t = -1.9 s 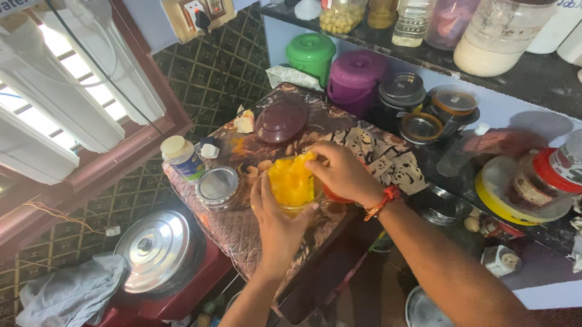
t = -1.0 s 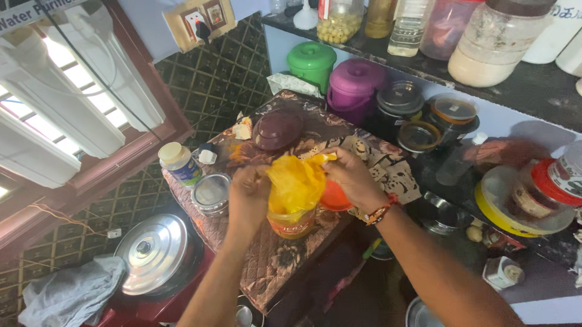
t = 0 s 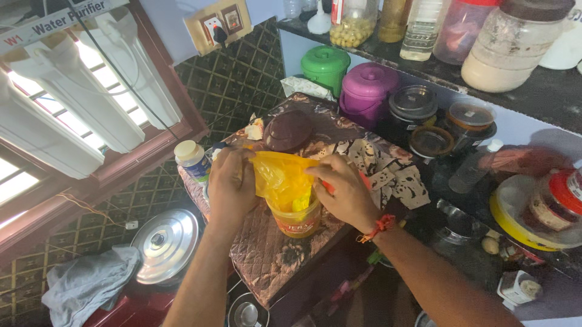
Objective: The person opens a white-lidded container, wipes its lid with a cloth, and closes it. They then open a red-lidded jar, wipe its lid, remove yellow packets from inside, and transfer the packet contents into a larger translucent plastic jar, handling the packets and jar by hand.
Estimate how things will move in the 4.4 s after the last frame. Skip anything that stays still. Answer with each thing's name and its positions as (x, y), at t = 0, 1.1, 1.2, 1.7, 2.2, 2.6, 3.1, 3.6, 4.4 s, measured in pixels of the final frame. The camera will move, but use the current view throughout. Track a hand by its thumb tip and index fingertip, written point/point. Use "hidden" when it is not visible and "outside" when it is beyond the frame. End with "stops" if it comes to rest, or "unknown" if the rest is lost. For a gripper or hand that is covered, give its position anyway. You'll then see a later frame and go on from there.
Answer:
translucent plastic jar: (296, 214) (296, 214) (296, 214) (293, 208) (288, 202) (254, 193) (281, 201) (276, 208) (275, 209)
thin yellow plastic bag: (283, 178) (279, 176) (280, 173) (351, 145) (345, 158) (299, 188) (308, 185) (307, 179) (307, 179)
yellow printed spice packet: (301, 203) (301, 203) (301, 203) (298, 192) (289, 188) (247, 183) (282, 193) (275, 196) (298, 164)
left hand: (249, 163)/(249, 155) (257, 152)/(260, 142) (266, 148)/(266, 137) (297, 212)/(285, 172) (274, 222)/(269, 212) (242, 221)/(230, 213) (272, 225)/(264, 214) (269, 230)/(255, 203) (267, 219)/(248, 194)
right hand: (318, 184)/(310, 171) (283, 189)/(288, 151) (287, 172)/(287, 149) (366, 137)/(352, 130) (353, 160)/(345, 152) (305, 187)/(301, 188) (324, 179)/(327, 160) (270, 200)/(271, 191) (306, 143)/(300, 141)

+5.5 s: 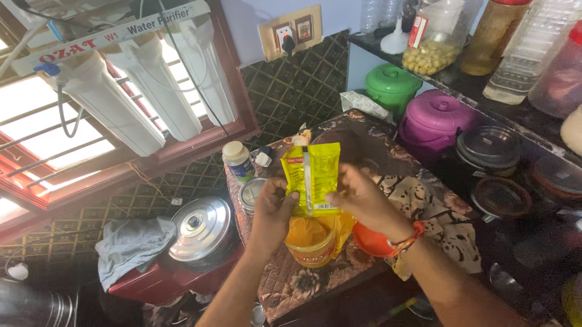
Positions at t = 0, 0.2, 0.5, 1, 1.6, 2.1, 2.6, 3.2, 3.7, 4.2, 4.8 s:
translucent plastic jar: (311, 241) (311, 241) (311, 241) (311, 241) (307, 228) (295, 248) (304, 232) (297, 240) (293, 241) (292, 243) (292, 228)
yellow printed spice packet: (312, 179) (314, 183) (315, 184) (319, 187) (347, 167) (331, 203) (334, 206) (328, 203) stops
plastic bag of yellow powder: (307, 233) (307, 233) (307, 233) (307, 233) (304, 232) (294, 241) (301, 236) (295, 240) (290, 238) (297, 206) (353, 193)
left hand: (298, 194)/(293, 189) (298, 195)/(294, 189) (299, 198)/(299, 190) (302, 200)/(301, 192) (290, 224)/(277, 197) (268, 263)/(265, 225) (277, 236)/(277, 205) (270, 228)/(275, 204) (259, 228)/(270, 203) (260, 229)/(267, 203) (312, 242)/(312, 227)
right hand: (327, 195)/(323, 173) (324, 197)/(320, 181) (326, 195)/(322, 180) (332, 184)/(325, 180) (355, 174)/(354, 168) (339, 208)/(343, 196) (343, 215)/(354, 192) (298, 234)/(301, 226) (289, 218)/(295, 217) (310, 168)/(309, 171) (370, 158)/(370, 168)

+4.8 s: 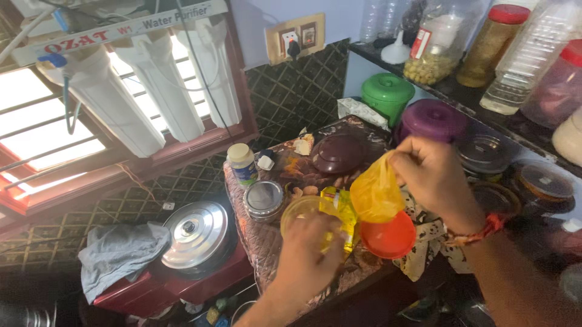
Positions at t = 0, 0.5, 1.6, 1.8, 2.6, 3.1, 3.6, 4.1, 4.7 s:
translucent plastic jar: (302, 218) (302, 218) (302, 218) (302, 218) (294, 240) (282, 240) (281, 246) (277, 248) (270, 267)
plastic bag of yellow powder: (376, 193) (403, 225) (397, 228) (393, 233) (351, 228) (339, 226) (334, 228) (333, 228) (320, 234)
left hand: (339, 240)/(338, 225) (403, 230)/(379, 229) (342, 203)/(345, 191) (307, 233)/(286, 201) (284, 277)/(268, 261) (276, 277)/(258, 261) (277, 280)/(256, 261) (275, 285)/(256, 262) (272, 306)/(244, 281)
right hand: (395, 158)/(394, 168) (401, 196)/(405, 200) (415, 211)/(414, 217) (415, 216)/(412, 223) (371, 196)/(368, 199) (358, 201)/(357, 206) (352, 208)/(358, 205) (356, 217)/(367, 202) (290, 294)/(296, 228)

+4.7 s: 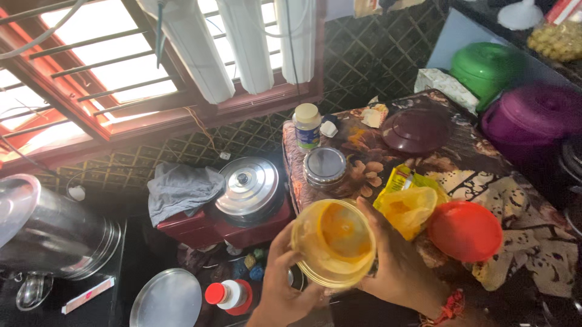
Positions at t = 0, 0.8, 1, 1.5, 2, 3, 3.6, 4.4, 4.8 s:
translucent plastic jar: (335, 242) (338, 248) (340, 254) (349, 261) (320, 240) (336, 226) (327, 206) (327, 221) (329, 219)
plastic bag of yellow powder: (406, 211) (406, 211) (406, 211) (406, 211) (406, 211) (406, 211) (406, 211) (394, 215) (381, 203)
left hand: (326, 277)/(304, 248) (273, 222)/(316, 189) (281, 221)/(329, 190) (289, 261)/(334, 201) (280, 261)/(297, 186) (292, 235)/(308, 168) (286, 211)/(300, 165) (293, 207)/(305, 197) (336, 248)/(298, 193)
right hand: (346, 270)/(370, 207) (341, 269)/(377, 220) (340, 273)/(378, 227) (350, 274)/(382, 233) (365, 265)/(389, 192) (394, 201)/(369, 160) (431, 186)/(411, 157) (402, 210)/(395, 198) (384, 200)/(383, 187)

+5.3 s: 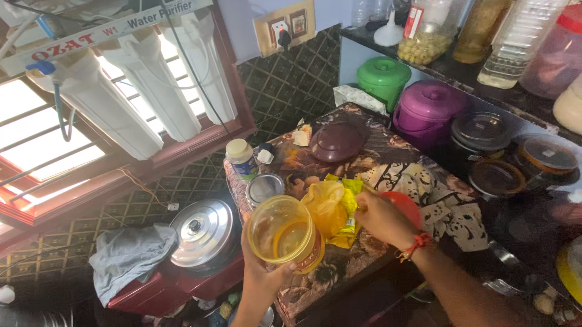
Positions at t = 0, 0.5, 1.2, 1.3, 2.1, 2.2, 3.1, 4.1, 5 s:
translucent plastic jar: (285, 234) (286, 229) (276, 244) (281, 248) (292, 258) (293, 260) (323, 243) (329, 239) (287, 251)
thin yellow plastic bag: (344, 229) (344, 229) (344, 229) (344, 229) (346, 217) (348, 211) stops
left hand: (295, 264)/(253, 220) (299, 257)/(254, 215) (294, 276)/(243, 233) (295, 283)/(244, 236) (312, 296)/(263, 240) (313, 298)/(268, 239) (354, 288)/(297, 231) (355, 284)/(299, 231) (315, 293)/(263, 242)
right hand: (356, 214)/(361, 200) (340, 214)/(337, 199) (339, 207)/(335, 191) (337, 213)/(332, 194) (351, 206)/(345, 182) (348, 230)/(334, 197) (366, 250)/(376, 219) (372, 252)/(367, 215) (355, 210)/(356, 185)

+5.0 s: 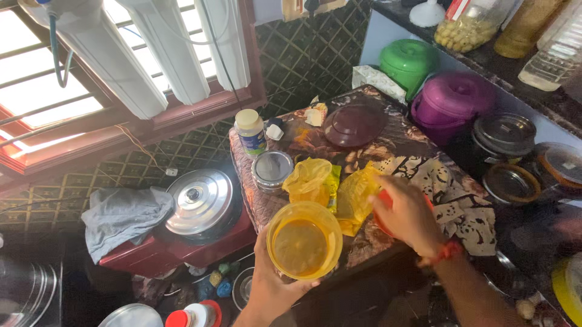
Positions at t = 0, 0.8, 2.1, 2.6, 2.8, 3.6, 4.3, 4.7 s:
translucent plastic jar: (304, 241) (310, 237) (322, 290) (322, 290) (322, 290) (322, 290) (340, 291) (421, 262)
thin yellow plastic bag: (357, 198) (378, 181) (368, 241) (348, 215) (360, 221) (233, 191) (262, 221) (276, 210)
left hand: (320, 283)/(269, 223) (321, 279)/(275, 223) (350, 240)/(353, 224) (315, 220)/(319, 212) (328, 233)/(336, 227) (176, 215)/(179, 213) (197, 245)/(200, 237) (243, 235)/(246, 230)
right hand: (368, 201)/(372, 175) (409, 161)/(410, 156) (379, 229)/(377, 222) (393, 221)/(391, 214) (387, 221)/(385, 197) (324, 278)/(347, 211) (339, 283)/(367, 223) (410, 258)/(452, 212)

